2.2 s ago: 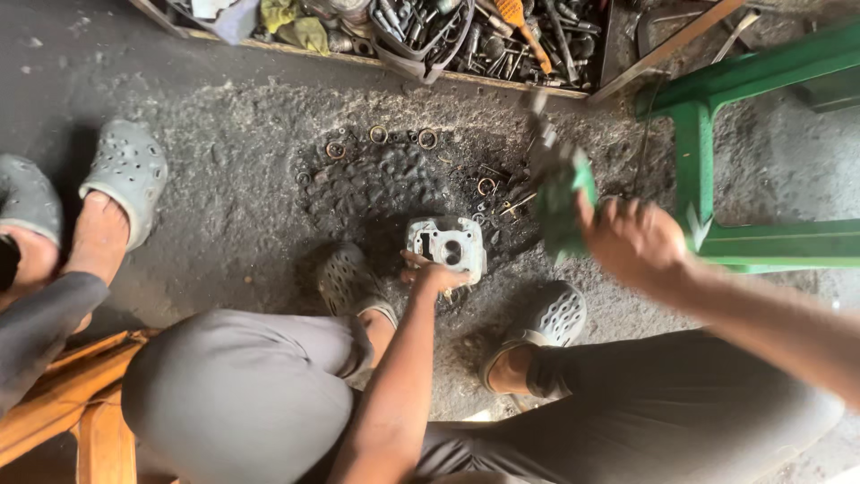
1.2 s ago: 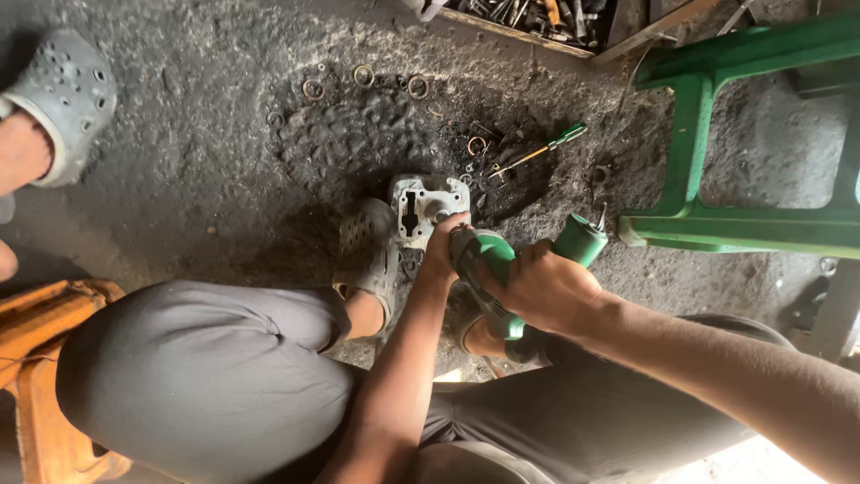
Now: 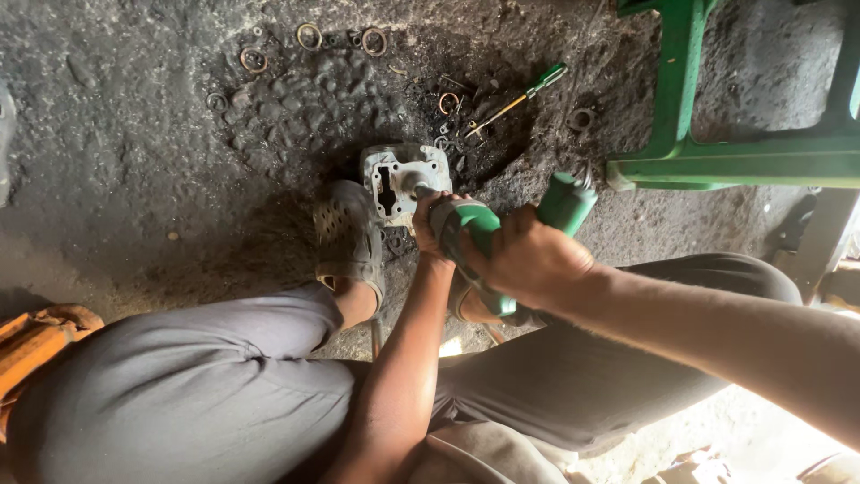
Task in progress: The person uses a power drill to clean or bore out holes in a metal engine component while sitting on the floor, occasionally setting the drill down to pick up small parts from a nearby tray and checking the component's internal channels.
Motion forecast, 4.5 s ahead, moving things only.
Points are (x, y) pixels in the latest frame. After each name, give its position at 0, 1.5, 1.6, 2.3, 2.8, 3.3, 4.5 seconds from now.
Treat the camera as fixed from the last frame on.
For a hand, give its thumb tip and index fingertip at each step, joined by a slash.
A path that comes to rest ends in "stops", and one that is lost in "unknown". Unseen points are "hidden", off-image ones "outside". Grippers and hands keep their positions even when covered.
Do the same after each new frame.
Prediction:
green power drill: (477, 242) (440, 190) (441, 198) (469, 238) (471, 240) (481, 246) (467, 310)
left hand: (434, 195)/(442, 198) (398, 160)/(422, 160) (408, 163)/(421, 163) (415, 185)/(438, 196) (432, 188)/(448, 201) (438, 189)/(446, 195) (432, 235)/(432, 240)
right hand: (513, 246)/(466, 227) (450, 218)/(489, 212) (468, 237)/(488, 209) (507, 282)/(460, 240) (526, 265)/(501, 254) (536, 270)/(488, 233) (519, 348)/(491, 285)

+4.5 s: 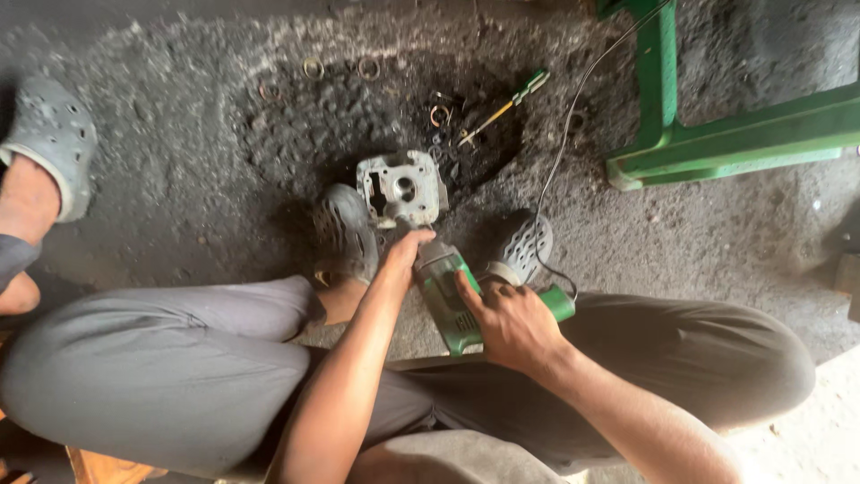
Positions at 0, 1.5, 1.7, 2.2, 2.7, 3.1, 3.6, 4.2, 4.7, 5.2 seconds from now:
green power drill: (453, 296) (461, 298) (467, 300) (454, 272) (458, 282) (454, 263) (455, 265) (457, 260) (460, 264) (451, 260)
left hand: (429, 226)/(431, 231) (436, 236)/(433, 239) (446, 235)/(442, 240) (431, 210)/(429, 215) (431, 220)/(430, 224) (425, 199)/(423, 204) (432, 203)/(432, 207) (445, 198)/(444, 204) stops
right hand: (491, 331)/(462, 266) (498, 332)/(465, 274) (509, 338)/(469, 278) (496, 307)/(458, 252) (502, 320)/(464, 259) (474, 327)/(459, 246) (470, 324)/(458, 243) (485, 302)/(467, 234) (498, 293)/(467, 239) (496, 295)/(460, 243)

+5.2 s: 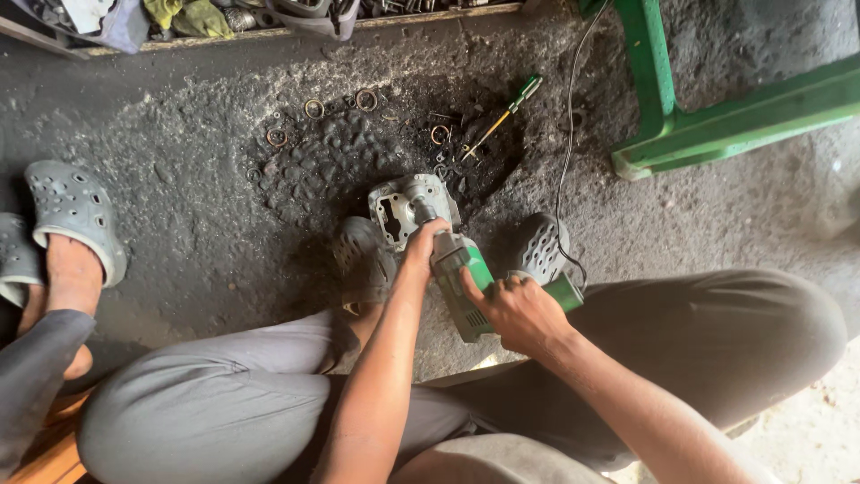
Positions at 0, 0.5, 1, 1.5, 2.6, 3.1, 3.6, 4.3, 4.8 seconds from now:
green power drill: (464, 282) (462, 280) (464, 286) (469, 284) (489, 286) (492, 276) (493, 278) (488, 267) (504, 288)
left hand: (444, 223)/(444, 227) (439, 222)/(441, 226) (439, 224)/(443, 229) (443, 224)/(445, 227) (449, 231)/(452, 237) (454, 224)/(455, 232) (448, 223)/(449, 229) (443, 217)/(444, 223) (467, 230)/(469, 235)
right hand: (512, 312)/(467, 267) (504, 316)/(465, 259) (507, 321)/(464, 264) (495, 330)/(471, 259) (516, 331)/(489, 252) (516, 317)/(496, 243) (534, 308)/(490, 242) (536, 296)/(486, 234) (547, 323)/(501, 250)

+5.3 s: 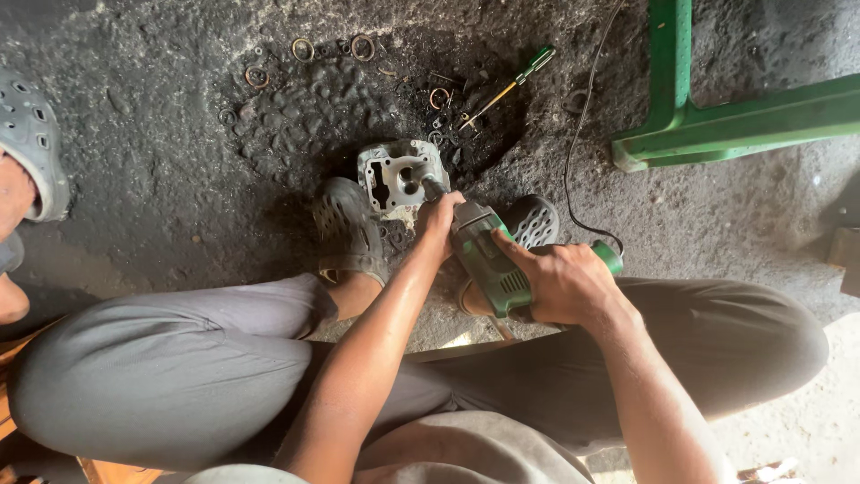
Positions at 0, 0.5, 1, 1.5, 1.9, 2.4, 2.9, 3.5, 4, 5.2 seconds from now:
green power drill: (492, 258) (492, 267) (483, 262) (495, 266) (501, 289) (524, 251) (543, 230) (540, 212) stops
left hand: (461, 198)/(458, 204) (460, 207)/(459, 214) (455, 200)/(454, 206) (466, 203)/(468, 210) (471, 231)/(476, 236) (478, 201)/(478, 207) (489, 197)/(500, 203) (482, 176)/(478, 180) (480, 169)/(479, 174) (475, 168)/(471, 174)
right hand: (530, 309)/(504, 229) (537, 309)/(496, 233) (511, 314)/(495, 237) (527, 318)/(502, 235) (536, 327)/(504, 252) (586, 286)/(538, 217) (600, 268)/(552, 206) (581, 259)/(558, 195) (580, 257)/(556, 190) (578, 260)/(547, 187)

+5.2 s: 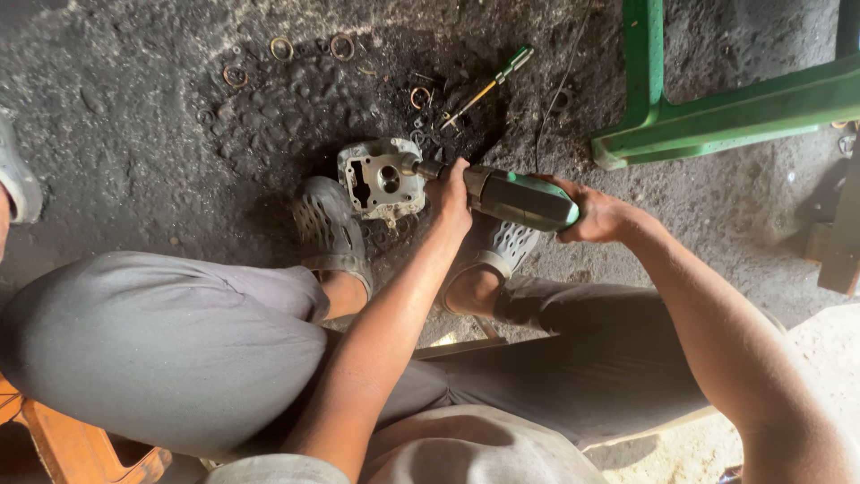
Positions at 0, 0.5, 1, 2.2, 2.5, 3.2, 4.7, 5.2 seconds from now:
green power drill: (519, 199) (515, 203) (512, 209) (520, 224) (536, 199) (517, 197) stops
left hand: (459, 162)/(456, 169) (457, 165)/(453, 172) (454, 172)/(446, 176) (472, 186)/(476, 190) (468, 178)/(471, 184) (459, 162)/(448, 164) (461, 178)/(441, 182) (462, 174)/(440, 177)
right hand: (564, 244)/(530, 175) (566, 247)/(532, 178) (566, 250)/(523, 184) (581, 247)/(531, 195) (597, 236)/(553, 177) (567, 237)/(530, 171) (582, 241)/(537, 181) (578, 238)/(530, 181)

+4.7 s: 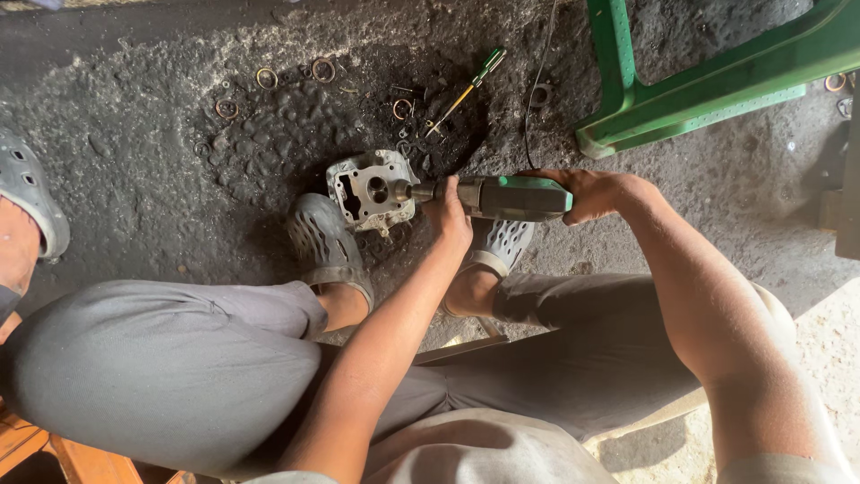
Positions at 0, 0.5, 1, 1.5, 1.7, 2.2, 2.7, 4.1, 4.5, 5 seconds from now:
green power drill: (513, 198) (511, 195) (516, 203) (518, 204) (516, 201) (510, 207) (510, 207) (517, 204) (503, 205) (497, 208)
left hand: (451, 179)/(434, 185) (452, 175)/(432, 180) (453, 186)/(435, 190) (455, 188)/(436, 193) (454, 189)/(439, 193) (444, 195)/(432, 202) (446, 192)/(434, 198) (455, 190)/(450, 196) (438, 193)/(433, 199) (436, 191)/(439, 195)
right hand: (574, 226)/(524, 172) (569, 223)/(515, 173) (580, 226)/(524, 181) (579, 222)/(520, 179) (582, 218)/(516, 177) (576, 219)/(512, 182) (573, 221)/(506, 181) (581, 217)/(516, 180) (570, 219)/(506, 180) (565, 220)/(502, 181)

